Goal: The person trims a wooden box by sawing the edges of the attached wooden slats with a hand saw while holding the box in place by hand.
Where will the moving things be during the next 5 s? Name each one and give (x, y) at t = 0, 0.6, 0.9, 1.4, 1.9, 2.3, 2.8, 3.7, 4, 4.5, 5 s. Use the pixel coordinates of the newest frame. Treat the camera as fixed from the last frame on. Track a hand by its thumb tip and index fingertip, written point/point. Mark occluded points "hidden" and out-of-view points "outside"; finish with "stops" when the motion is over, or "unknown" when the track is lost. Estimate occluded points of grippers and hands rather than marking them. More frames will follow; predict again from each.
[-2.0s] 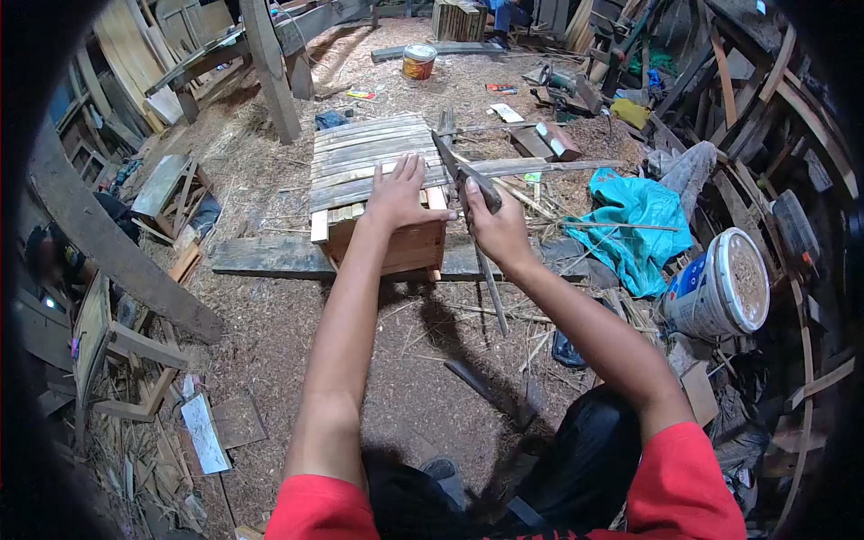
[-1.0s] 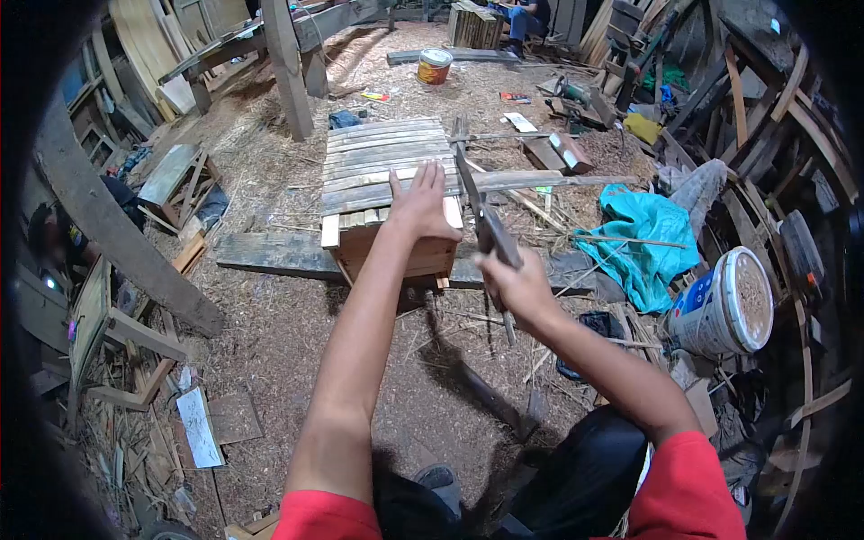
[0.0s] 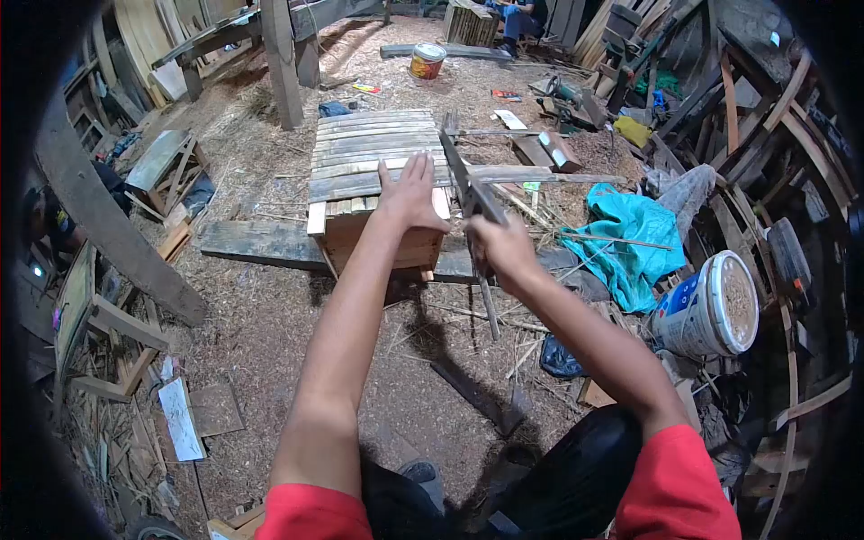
hand saw with dark handle: (470, 192) (476, 200) (479, 214) (463, 193) (465, 185) (464, 181) (466, 215) (475, 199) (476, 210) (476, 193) (459, 181)
right hand: (468, 220)/(471, 231) (483, 232)/(485, 245) (487, 255)/(500, 266) (468, 235)/(477, 251) (467, 215)/(476, 228) (462, 215)/(469, 226) (464, 268)/(481, 284) (486, 236)/(494, 247) (485, 246)/(489, 255) (483, 211)/(490, 222) (490, 191)/(482, 223)

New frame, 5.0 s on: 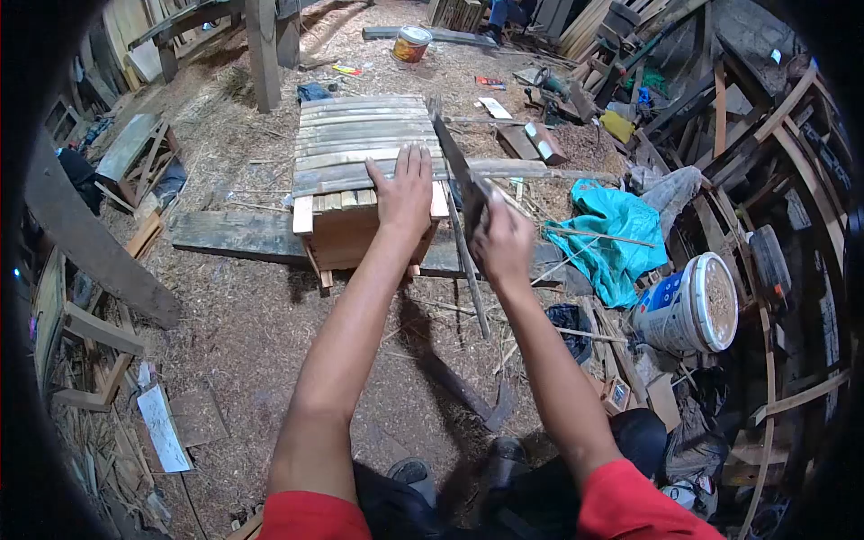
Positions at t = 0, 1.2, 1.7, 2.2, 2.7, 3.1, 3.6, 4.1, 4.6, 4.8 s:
hand saw with dark handle: (463, 178) (472, 178) (485, 206) (478, 200) (485, 206) (504, 211) (476, 173) (475, 182) (462, 155) (457, 144)
left hand: (415, 192)/(422, 152) (410, 199)/(422, 150) (410, 199)/(422, 151) (410, 194)/(422, 150) (406, 201)/(422, 150) (407, 208)/(424, 147) (409, 201)/(424, 149) (409, 199)/(423, 149) (419, 172)/(423, 128) (425, 173)/(421, 125)
right hand: (497, 192)/(486, 224) (492, 203)/(479, 228) (503, 243)/(489, 268) (492, 234)/(481, 260) (502, 238)/(489, 260) (522, 246)/(503, 270) (481, 202)/(472, 220) (482, 207)/(471, 227) (460, 183)/(459, 201) (451, 165)/(456, 181)

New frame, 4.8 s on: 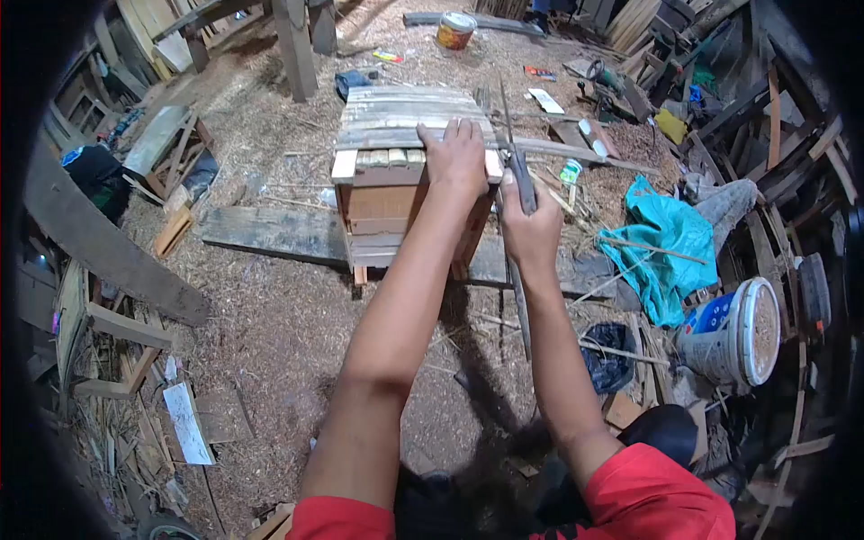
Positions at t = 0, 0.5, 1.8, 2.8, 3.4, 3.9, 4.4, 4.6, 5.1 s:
hand saw with dark handle: (514, 151) (557, 137) (542, 167) (515, 169) (471, 179) (459, 160) (471, 182) (472, 182) (457, 160)
wooden box with slatted top: (413, 165) (419, 168) (386, 185) (368, 177) (355, 187) stops
left hand: (475, 178)/(470, 124) (466, 189)/(474, 125) (327, 180)/(311, 207) (428, 204)/(390, 130) (397, 206)/(379, 146) (400, 209)/(377, 149) (400, 213)/(375, 162) (396, 211)/(374, 164) (397, 209)/(379, 169)
right hand: (507, 178)/(512, 195) (533, 177)/(523, 179) (473, 193)/(510, 165) (538, 181)/(513, 209) (494, 207)/(488, 238) (483, 185)/(479, 212) (494, 209)/(486, 235) (497, 215)/(490, 244) (482, 187)/(481, 216)

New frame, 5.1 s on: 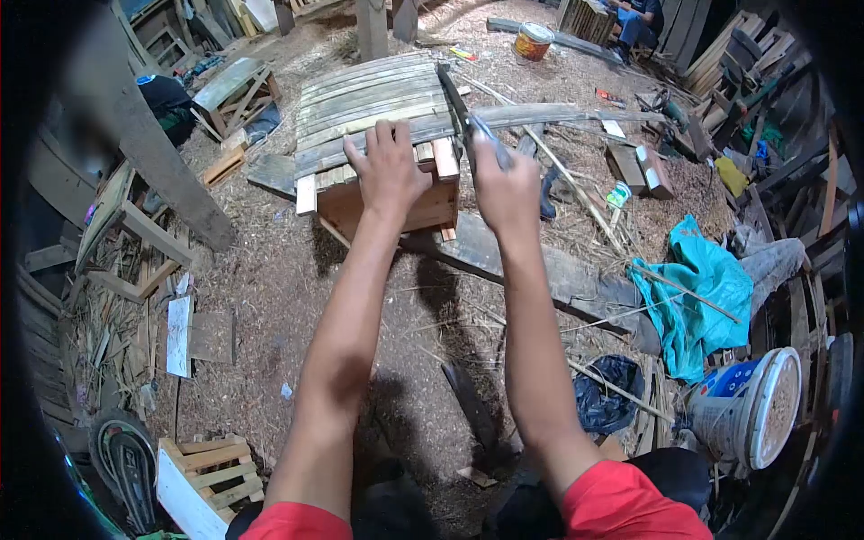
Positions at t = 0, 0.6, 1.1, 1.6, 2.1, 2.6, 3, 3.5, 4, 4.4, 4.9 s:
hand saw with dark handle: (464, 119) (484, 168) (482, 172) (472, 140) (464, 119) (463, 124) (460, 115) (475, 119) (466, 113) (473, 125) (469, 121)
left hand: (416, 172)/(403, 129) (416, 172)/(401, 129) (417, 166)/(400, 125) (416, 172)/(401, 127) (416, 173)/(398, 127) (416, 170)/(398, 123) (422, 174)/(399, 129) (430, 171)/(404, 121) (429, 173)/(402, 101) (425, 176)/(394, 105) (424, 172)/(393, 102)
right hand: (483, 147)/(483, 181) (504, 210)/(497, 241) (503, 196)/(492, 228) (491, 167)/(485, 199) (479, 129)/(475, 162) (485, 143)/(483, 178) (477, 131)/(475, 163) (497, 130)/(489, 163) (482, 136)/(478, 166) (494, 140)/(486, 164) (489, 147)/(488, 182)

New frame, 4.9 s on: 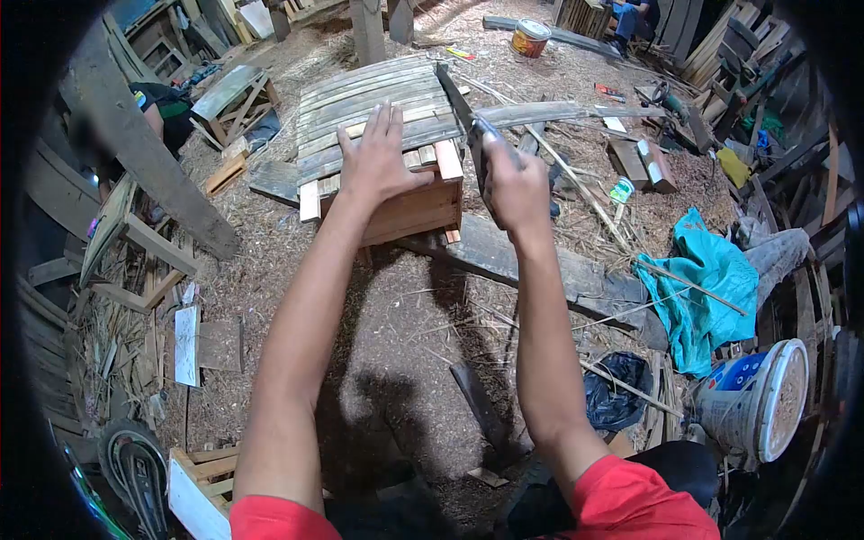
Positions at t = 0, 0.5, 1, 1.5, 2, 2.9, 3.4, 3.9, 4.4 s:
hand saw with dark handle: (470, 124) (479, 145) (487, 174) (495, 184) (516, 180) (497, 166) (460, 122) (465, 129) (470, 131)
left hand: (426, 176)/(393, 107) (425, 176)/(393, 107) (427, 174)/(396, 107) (430, 173)/(406, 107) (478, 164)/(449, 116) (353, 127)/(312, 113) (326, 143)/(310, 173) (380, 162)/(336, 116) (384, 199)/(359, 124)
right hand: (491, 149)/(490, 185) (497, 176)/(489, 203) (507, 228)/(500, 259) (507, 247)/(503, 242) (541, 230)/(530, 257) (518, 199)/(507, 236) (473, 150)/(480, 187) (483, 166)/(484, 194) (486, 164)/(489, 197)

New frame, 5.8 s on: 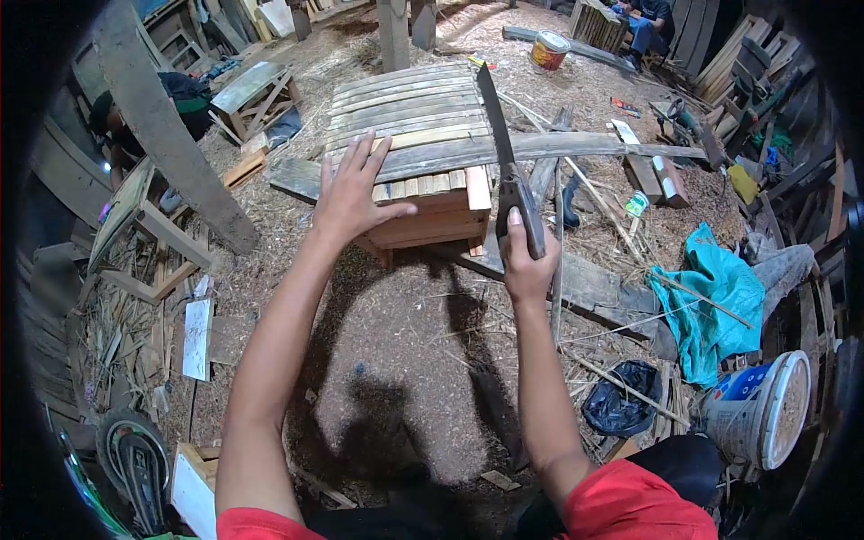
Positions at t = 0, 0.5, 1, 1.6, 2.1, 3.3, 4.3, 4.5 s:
hand saw with dark handle: (508, 165) (517, 149) (515, 147) (536, 201) (532, 204) (547, 203) (527, 235) (530, 167)
wooden box with slatted top: (409, 157) (425, 158) (421, 146) (420, 126) stops
left hand: (408, 205)/(384, 134) (373, 126)/(351, 151) (371, 123)/(344, 154) (363, 139)/(337, 151) (367, 140)/(344, 159) (373, 148)/(337, 119) (455, 50)/(427, 27) (456, 53)/(429, 29)
right hand: (513, 214)/(505, 227) (502, 190)/(501, 200) (499, 189)/(496, 205) (526, 257)/(519, 273) (523, 266)/(521, 285) (551, 262)/(550, 295) (522, 302)/(520, 316) (530, 231)/(530, 255)

